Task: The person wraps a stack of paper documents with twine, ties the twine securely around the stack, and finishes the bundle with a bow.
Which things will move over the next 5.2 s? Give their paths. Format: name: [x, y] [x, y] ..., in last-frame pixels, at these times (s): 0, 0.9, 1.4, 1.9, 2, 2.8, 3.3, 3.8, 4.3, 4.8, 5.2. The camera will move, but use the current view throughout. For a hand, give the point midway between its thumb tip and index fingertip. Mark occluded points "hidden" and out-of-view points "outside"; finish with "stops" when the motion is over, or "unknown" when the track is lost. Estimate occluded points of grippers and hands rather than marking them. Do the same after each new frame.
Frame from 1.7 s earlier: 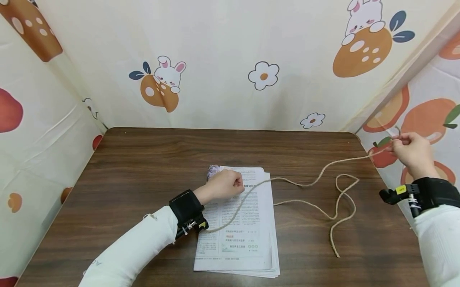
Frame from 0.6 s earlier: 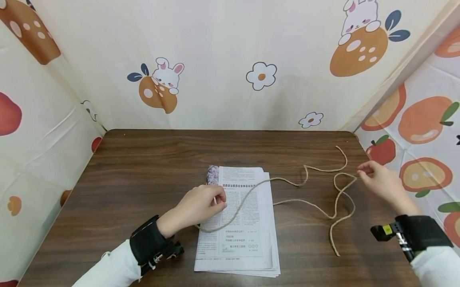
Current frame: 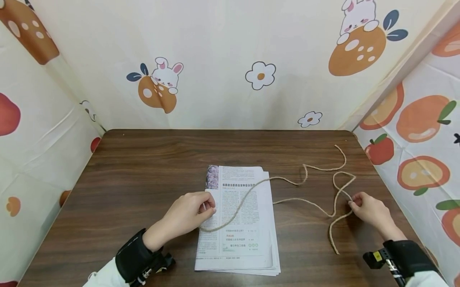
tan twine: [277, 178] [276, 178] [276, 179] [276, 179] [276, 179] [257, 184] [249, 190] [249, 190] [242, 199] [241, 201] [236, 199]
left hand: [211, 211] [210, 213] [210, 215] [210, 216] [210, 216] [212, 218] [214, 218] [216, 206] [218, 229] [213, 217] [216, 202]
right hand: [357, 204] [385, 180] [365, 149] [317, 124] [307, 121] [231, 119] [214, 132] [223, 152] [242, 187] [244, 199] [244, 208]

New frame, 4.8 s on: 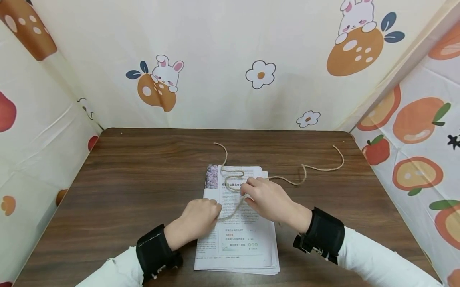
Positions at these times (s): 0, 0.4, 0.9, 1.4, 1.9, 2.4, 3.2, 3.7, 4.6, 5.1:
tan twine: [242, 200] [237, 198] [249, 183] [244, 172] [228, 166] [227, 164] [232, 165] [234, 173] [239, 182] [240, 182]
left hand: [214, 217] [216, 201] [221, 181] [219, 172] [216, 169] [216, 169] [217, 171] [216, 171] [216, 178] [218, 179]
right hand: [245, 198] [245, 207] [241, 208] [232, 195] [232, 178] [233, 174] [234, 181] [237, 194] [244, 200] [247, 194]

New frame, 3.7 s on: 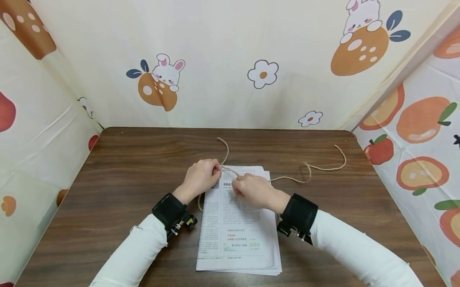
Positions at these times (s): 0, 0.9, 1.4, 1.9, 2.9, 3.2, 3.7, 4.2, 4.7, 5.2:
tan twine: [236, 174] [241, 183] [243, 183] [244, 186] [250, 188] [248, 191] [242, 202] [239, 206] [242, 208] [247, 198]
left hand: [218, 172] [217, 179] [220, 180] [230, 198] [215, 211] [204, 215] [192, 219] [185, 218] [182, 213] [171, 208]
right hand: [239, 195] [246, 201] [249, 195] [252, 193] [257, 191] [255, 194] [247, 204] [242, 209] [248, 207] [280, 188]

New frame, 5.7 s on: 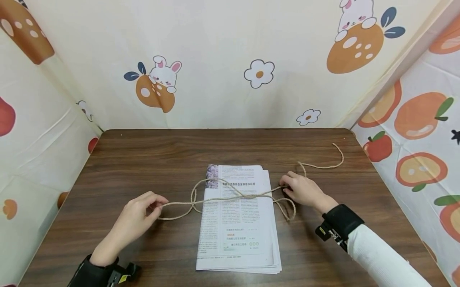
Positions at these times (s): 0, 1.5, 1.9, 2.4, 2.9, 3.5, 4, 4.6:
left hand: [161, 207] [131, 197] [133, 202] [167, 200] [203, 198] [204, 196] [190, 203] [173, 212]
right hand: [284, 189] [312, 176] [314, 176] [291, 187] [277, 191] [275, 193] [283, 189] [289, 185]

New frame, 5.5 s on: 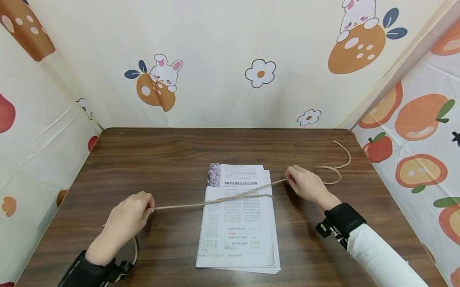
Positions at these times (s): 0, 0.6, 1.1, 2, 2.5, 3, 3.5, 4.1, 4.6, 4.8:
stack of printed papers: [239, 216] [239, 216] [239, 216] [239, 216] [239, 216] [239, 216] [238, 216] [235, 210] [234, 204] [233, 200]
left hand: [151, 214] [172, 214] [199, 207] [191, 209] [202, 225] [219, 246] [226, 259] [204, 236] [195, 212] [192, 201]
right hand: [290, 180] [280, 187] [272, 189] [277, 186] [270, 175] [261, 174] [261, 177] [272, 182] [280, 190] [281, 194]

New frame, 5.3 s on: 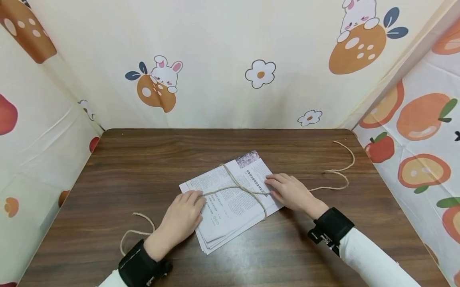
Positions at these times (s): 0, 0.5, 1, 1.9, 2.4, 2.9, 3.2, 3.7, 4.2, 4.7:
left hand: [202, 210] [206, 222] [205, 211] [204, 207] [186, 198] [178, 199] [172, 197] [167, 197] stops
right hand: [269, 187] [267, 187] [273, 195] [275, 203] [280, 211] [282, 202] [281, 193] [280, 187] [282, 185] [285, 187]

